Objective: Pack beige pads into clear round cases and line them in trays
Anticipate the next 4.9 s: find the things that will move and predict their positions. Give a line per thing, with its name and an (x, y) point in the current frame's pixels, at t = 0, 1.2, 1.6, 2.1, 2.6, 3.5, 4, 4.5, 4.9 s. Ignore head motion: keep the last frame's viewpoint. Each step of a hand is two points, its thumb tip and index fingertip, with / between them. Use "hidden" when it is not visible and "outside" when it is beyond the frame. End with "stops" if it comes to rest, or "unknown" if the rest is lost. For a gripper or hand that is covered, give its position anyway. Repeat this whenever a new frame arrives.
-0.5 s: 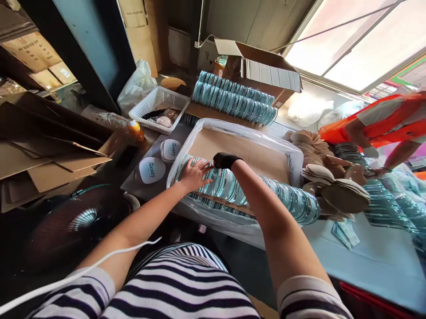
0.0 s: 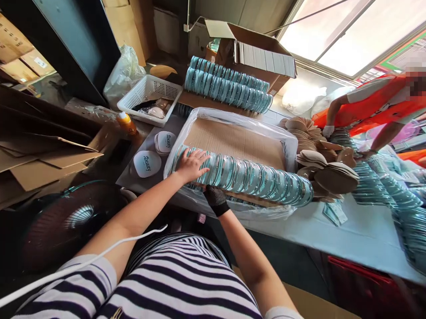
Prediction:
row of clear round cases with teal inserts: (244, 176) (239, 176) stops
left hand: (208, 168)/(210, 157) (221, 173)/(225, 160) (221, 173)/(225, 160) (234, 179)/(238, 165) (233, 180)/(238, 166) (247, 185)/(253, 168) (246, 185)/(252, 169) (261, 188)/(265, 170) (259, 188)/(261, 170)
right hand: (205, 188)/(205, 189) (225, 161)/(224, 159) (217, 192)/(217, 193) (239, 163)/(239, 161) (234, 191)/(232, 191) (252, 166)/(251, 165) (240, 198)/(238, 198) (263, 172)/(266, 172) (263, 171)/(262, 169)

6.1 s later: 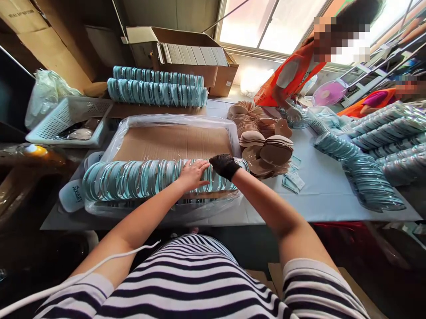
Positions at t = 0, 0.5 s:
right hand: (213, 167)/(213, 167) (216, 192)/(215, 193)

